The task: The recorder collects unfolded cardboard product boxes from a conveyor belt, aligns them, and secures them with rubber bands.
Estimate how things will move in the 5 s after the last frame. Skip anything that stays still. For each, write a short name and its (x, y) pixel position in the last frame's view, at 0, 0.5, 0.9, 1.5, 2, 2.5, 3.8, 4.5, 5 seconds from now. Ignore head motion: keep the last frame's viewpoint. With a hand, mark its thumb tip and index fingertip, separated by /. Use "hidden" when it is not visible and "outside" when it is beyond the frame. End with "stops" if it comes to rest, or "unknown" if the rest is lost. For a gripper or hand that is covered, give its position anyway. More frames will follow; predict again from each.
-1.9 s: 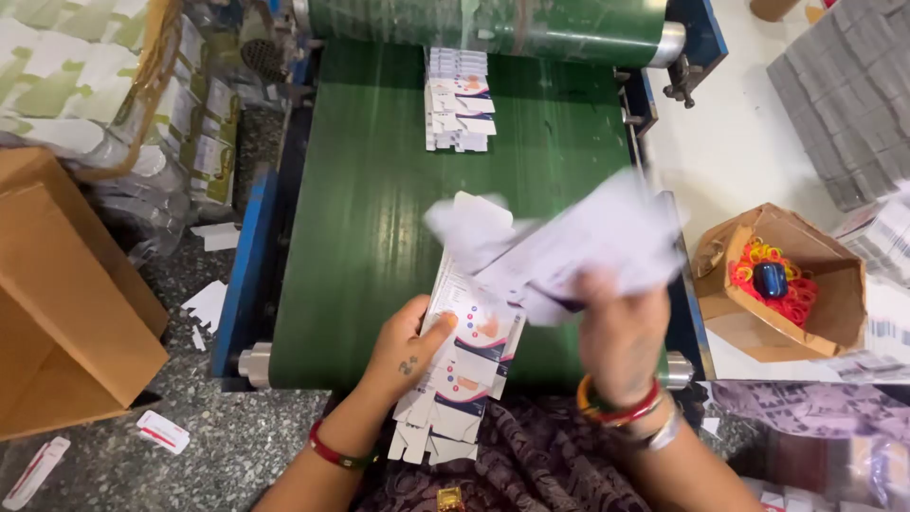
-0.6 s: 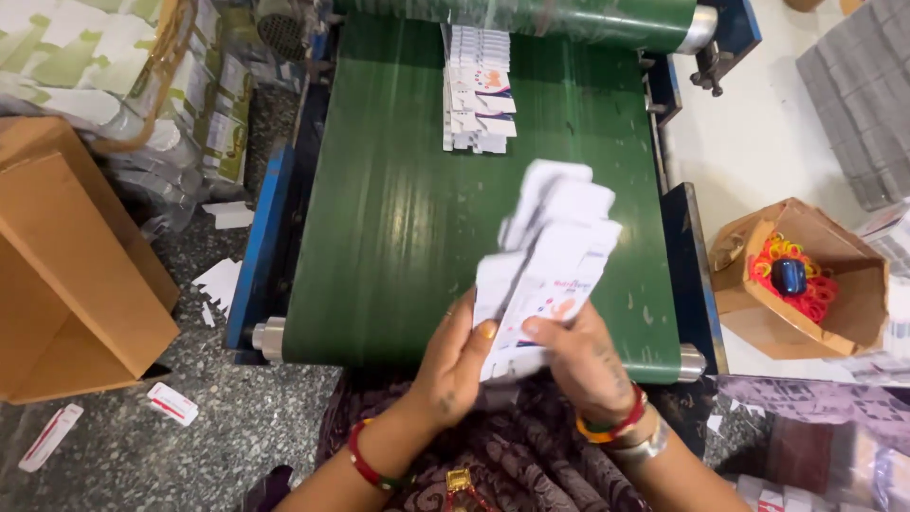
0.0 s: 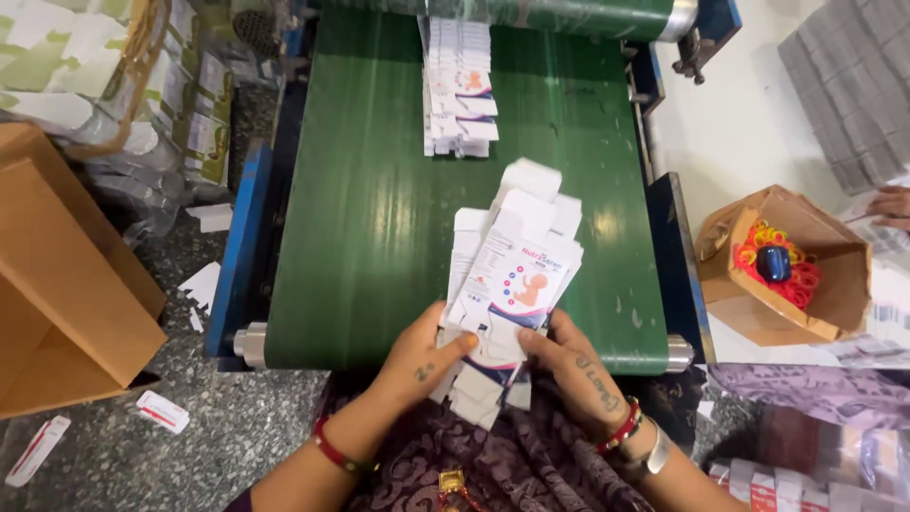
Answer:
stack of flat white printed cartons: (509, 292) (547, 268) (527, 249) (460, 273) (434, 276) (454, 335) (515, 281) (459, 261) (505, 268)
small batch of flat white cartons: (461, 114) (461, 114) (461, 114) (461, 114) (461, 114) (461, 114) (383, 202) hidden hidden
left hand: (475, 337)/(466, 308) (514, 314)/(493, 224) (492, 272)/(486, 242) (451, 290)/(463, 252) (382, 300)/(376, 281) (353, 274)/(361, 271) (352, 241)/(357, 230) (438, 303)/(423, 264) (497, 292)/(465, 231)
right hand: (525, 333)/(520, 313) (534, 293)/(538, 248) (593, 295)/(651, 202) (518, 265)/(529, 238) (478, 278)/(496, 264) (494, 319)/(491, 301) (550, 279)/(533, 253) (589, 182)/(585, 141) (488, 316)/(495, 220)

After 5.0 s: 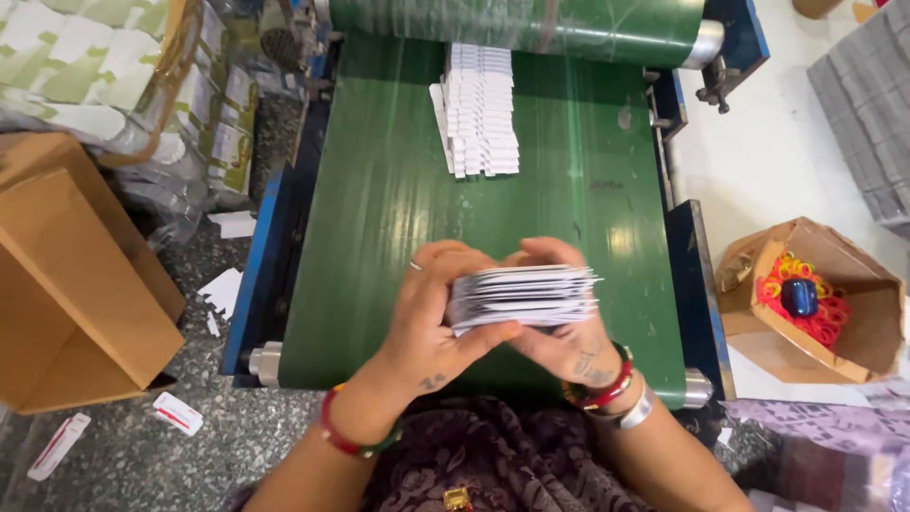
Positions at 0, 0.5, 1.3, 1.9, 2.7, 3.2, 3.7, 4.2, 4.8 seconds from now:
stack of flat white printed cartons: (523, 296) (499, 282) (525, 319) (579, 189) (519, 164) (525, 190) (515, 251) (513, 238) (506, 252)
batch of flat white cartons: (478, 114) (478, 114) (478, 114) (478, 114) (473, 66) (424, 107) hidden hidden hidden
left hand: (516, 320)/(486, 260) (490, 309)/(486, 272) (515, 323)/(540, 286) (423, 207)/(431, 208) (448, 93)/(446, 118) (403, 143)/(399, 142) (464, 236)/(496, 199) (484, 241)/(500, 186) (510, 220)/(492, 206)
right hand: (505, 341)/(515, 248) (575, 312)/(674, 225) (542, 336)/(536, 309) (582, 211)/(581, 198) (521, 170)/(522, 160) (548, 217)/(540, 182) (541, 282)/(546, 246) (516, 284)/(512, 258) (515, 297)/(522, 220)

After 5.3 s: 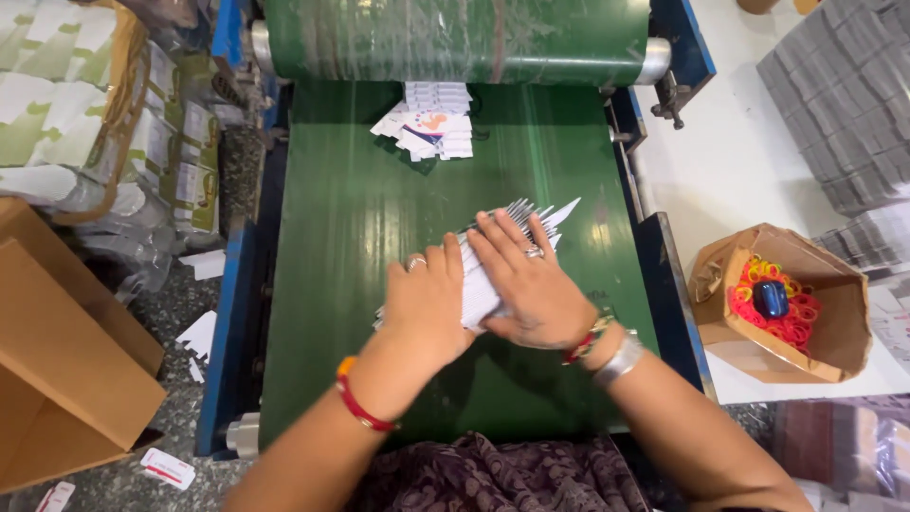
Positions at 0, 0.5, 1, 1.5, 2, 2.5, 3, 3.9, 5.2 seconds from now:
stack of flat white printed cartons: (481, 270) (440, 306) (477, 309) (480, 318) (451, 309) (535, 319) (563, 308) (543, 355) (507, 297)
batch of flat white cartons: (427, 125) (427, 125) (427, 125) (427, 125) (427, 125) (433, 158) (448, 150) (470, 239) hidden
left hand: (470, 333)/(445, 235) (445, 342)/(428, 247) (486, 383)/(412, 243) (472, 357)/(488, 263) (452, 344)/(457, 280) (402, 169)/(362, 145) (458, 172)/(398, 165) (393, 278)/(395, 241) (482, 346)/(471, 251)
right hand: (492, 319)/(475, 231) (500, 286)/(458, 239) (483, 342)/(480, 264) (587, 332)/(596, 247) (463, 362)/(438, 267) (549, 358)/(557, 282) (574, 346)/(587, 271) (585, 387)/(536, 314) (573, 273)/(575, 189)

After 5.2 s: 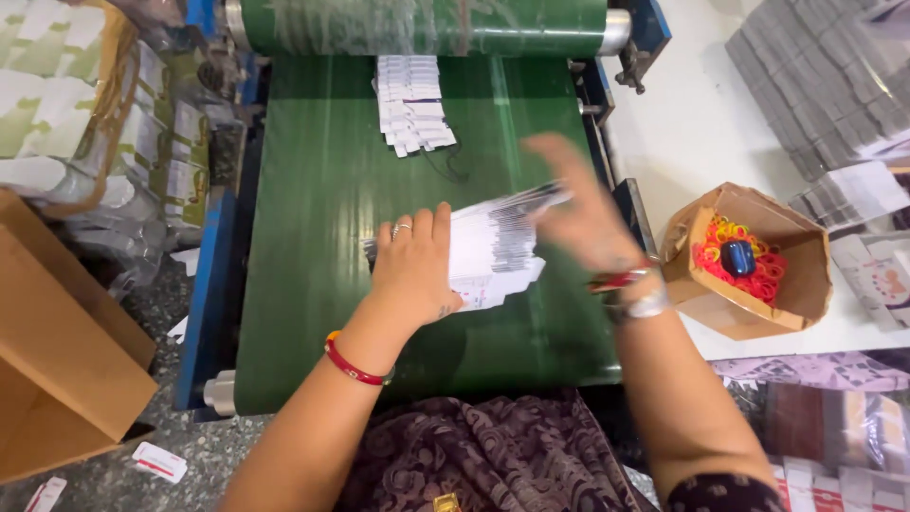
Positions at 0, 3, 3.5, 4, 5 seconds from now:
stack of flat white printed cartons: (476, 253) hidden (416, 335) (392, 321) (375, 238)
red rubber band: hidden (517, 314) (504, 293) (491, 272) hidden
right hand: (535, 222)/(535, 144) (530, 313)/(529, 311) (459, 355)/(445, 316) (527, 254)/(517, 250) (479, 361)/(462, 332)

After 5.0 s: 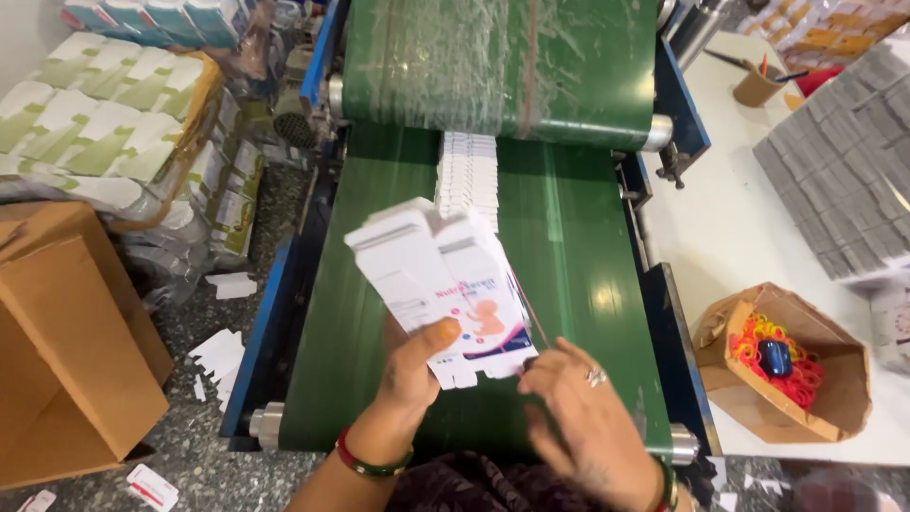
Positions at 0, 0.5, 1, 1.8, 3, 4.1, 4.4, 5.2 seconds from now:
stack of flat white printed cartons: (444, 292) (449, 326) (431, 371) (442, 350) (462, 365) (433, 419) (455, 446) (542, 432)
left hand: (452, 329)/(446, 270) (453, 390)/(463, 339) (364, 466)/(334, 408) (409, 409)/(374, 304) (452, 419)/(454, 316) (377, 458)/(423, 382) (392, 490)/(452, 396) (506, 502)/(523, 379)
right hand: (528, 419)/(518, 388) (516, 431)/(564, 324) (509, 416)/(526, 321) (468, 441)/(514, 313) (514, 425)/(519, 327) (513, 422)/(511, 423) (553, 396)/(557, 399) (661, 491)/(608, 358)

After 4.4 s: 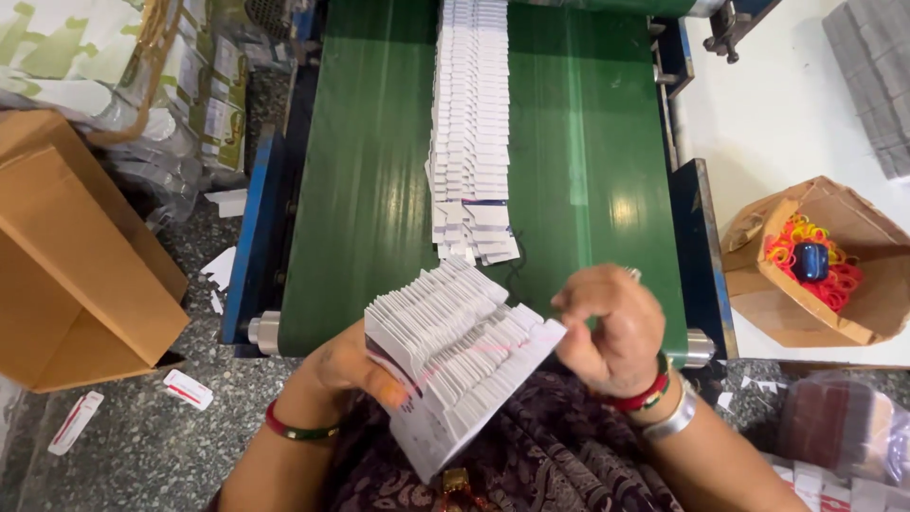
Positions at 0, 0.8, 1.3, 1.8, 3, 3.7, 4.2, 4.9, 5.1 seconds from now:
stack of flat white printed cartons: (458, 358) (551, 346) (681, 431) hidden hidden hidden hidden hidden hidden
row of overlapping flat white cartons: (472, 135) (472, 135) (472, 135) (472, 135) (468, 157) (460, 153) (465, 157) (471, 161) (472, 162)
left hand: (390, 399)/(456, 308) (509, 413)/(533, 291) (653, 366)/(671, 248) (370, 310)/(373, 295) (445, 176)/(428, 152) (430, 189)/(418, 161) (432, 190)/(421, 163) (436, 198)/(428, 172) (438, 201)/(429, 175)
right hand: (565, 308)/(570, 312) (681, 408)/(632, 268) (679, 485)/(670, 394) (715, 457)/(690, 403) (495, 192)/(508, 174) (483, 193)/(493, 171) (488, 200)/(497, 177) (493, 208)/(502, 184) (493, 213)/(504, 189)

